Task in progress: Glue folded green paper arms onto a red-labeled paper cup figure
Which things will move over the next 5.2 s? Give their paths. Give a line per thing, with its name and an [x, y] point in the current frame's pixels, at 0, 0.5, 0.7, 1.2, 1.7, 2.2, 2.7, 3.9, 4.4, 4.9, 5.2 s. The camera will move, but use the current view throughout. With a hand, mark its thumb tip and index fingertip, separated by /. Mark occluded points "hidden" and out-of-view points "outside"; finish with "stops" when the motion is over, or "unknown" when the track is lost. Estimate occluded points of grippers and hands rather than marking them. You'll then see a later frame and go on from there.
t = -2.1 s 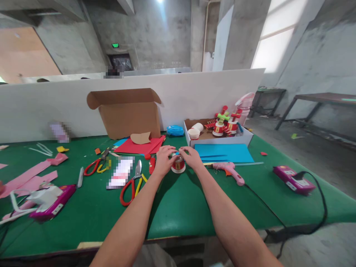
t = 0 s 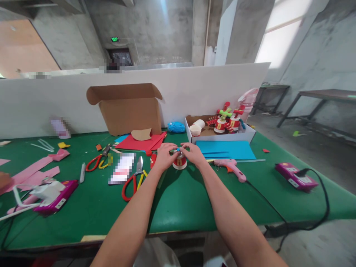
red-labeled paper cup figure: [180, 160] [179, 160] [180, 160] [180, 159] [180, 160] [179, 159] [179, 159] [179, 159] [179, 157] [177, 147] [181, 148]
left hand: [178, 151]/[179, 150] [178, 151]/[179, 150] [178, 151]/[179, 150] [179, 151]/[179, 150] [179, 151]/[179, 150] [178, 151]/[180, 150] [179, 151]/[179, 150] [171, 145]/[173, 144] [168, 144]/[171, 143] [159, 139]/[164, 139] [148, 139]/[159, 137]
right hand: [180, 148]/[180, 151] [180, 148]/[181, 150] [181, 147]/[182, 151] [185, 143]/[185, 146] [186, 142]/[184, 147] [185, 141]/[182, 147] [185, 143]/[184, 148] [185, 141]/[185, 145] [175, 158]/[177, 149] [174, 152]/[176, 140] [176, 151]/[178, 140]

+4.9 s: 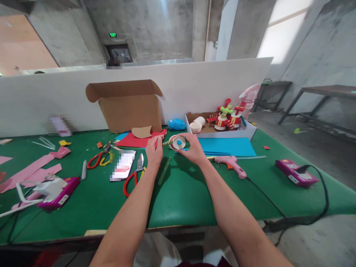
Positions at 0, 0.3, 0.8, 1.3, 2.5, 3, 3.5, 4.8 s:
red-labeled paper cup figure: [177, 144] [181, 145] [178, 154] stops
left hand: [159, 136]/[164, 136] [149, 136]/[159, 135] [163, 138]/[167, 138] [167, 142]/[171, 142] [163, 142]/[166, 137] [158, 141]/[161, 137] [162, 140]/[164, 141] [162, 140]/[164, 139]
right hand: [175, 149]/[177, 137] [176, 148]/[178, 137] [173, 153]/[177, 146] [172, 157]/[176, 146] [189, 135]/[188, 141] [193, 136]/[191, 144] [199, 131]/[194, 142] [182, 143]/[184, 151]

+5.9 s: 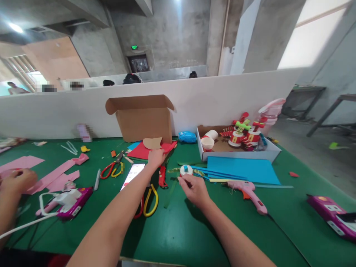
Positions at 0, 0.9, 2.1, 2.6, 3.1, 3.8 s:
blue paper sheet: [242, 170] [242, 170] hidden [210, 188] [200, 188] [177, 175]
left hand: [166, 153]/[165, 154] [210, 169]/[212, 169] [175, 176]/[181, 168] [176, 217]/[187, 210] [167, 210]/[176, 218] [178, 166]/[176, 167]

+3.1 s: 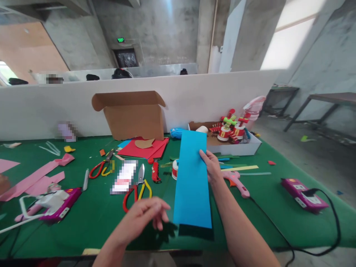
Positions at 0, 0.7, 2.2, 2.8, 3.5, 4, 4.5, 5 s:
blue paper sheet: [192, 179] [170, 169] [172, 171] [172, 172] stops
left hand: [162, 199]/[170, 207] [171, 159]/[169, 161] stops
right hand: [199, 151]/[196, 150] [185, 157]/[186, 167] [179, 165]/[182, 170] [180, 167]/[185, 172] [178, 167]/[178, 165] [180, 164]/[186, 172] [180, 165]/[183, 171] [176, 168]/[179, 169]

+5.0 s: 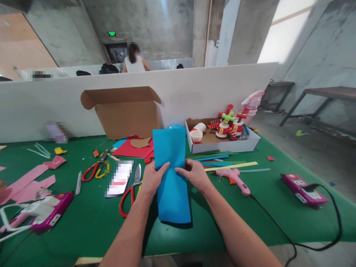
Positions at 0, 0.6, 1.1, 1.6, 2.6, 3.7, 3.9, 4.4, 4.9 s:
blue paper sheet: [171, 174] [171, 170] [169, 170] [167, 168] [170, 172] [174, 177] [176, 204] [181, 212] [182, 219]
left hand: [171, 161]/[169, 160] [170, 160]/[168, 160] [170, 161]/[168, 159] [169, 163]/[169, 157] [170, 163]/[171, 158] [178, 177]/[179, 170] [177, 190]/[173, 187] [180, 240]/[185, 221] [161, 205]/[169, 202]
right hand: [174, 169]/[177, 169] [177, 164]/[184, 171] [181, 159]/[183, 164] [177, 165]/[175, 163] [185, 160]/[183, 165] [204, 210]/[181, 199] [197, 215]/[173, 199] [185, 204]/[182, 189] [177, 239]/[167, 212]

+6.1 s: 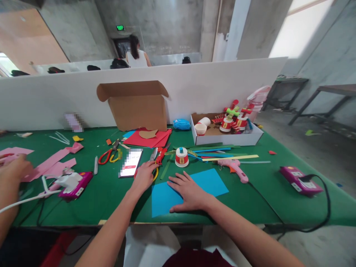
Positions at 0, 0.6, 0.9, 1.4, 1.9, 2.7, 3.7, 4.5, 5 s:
blue paper sheet: [188, 193] [191, 186] [191, 186] [189, 185] [190, 184] [191, 185] [190, 184] [185, 183] [182, 190]
left hand: [148, 173]/[159, 165] [170, 202]/[178, 195] [168, 193]/[173, 193] [157, 171]/[161, 169] [163, 176]/[171, 171] [176, 192]/[177, 186] [168, 193]/[170, 192] [162, 192]/[165, 193] [150, 200]/[163, 192]
right hand: [169, 212]/[166, 182] [180, 182]/[173, 174] [176, 197]/[171, 179] [180, 197]/[171, 188] [182, 199]/[171, 189] [179, 197]/[171, 190] [181, 194]/[175, 189] [210, 183]/[206, 184] [214, 197]/[205, 190]

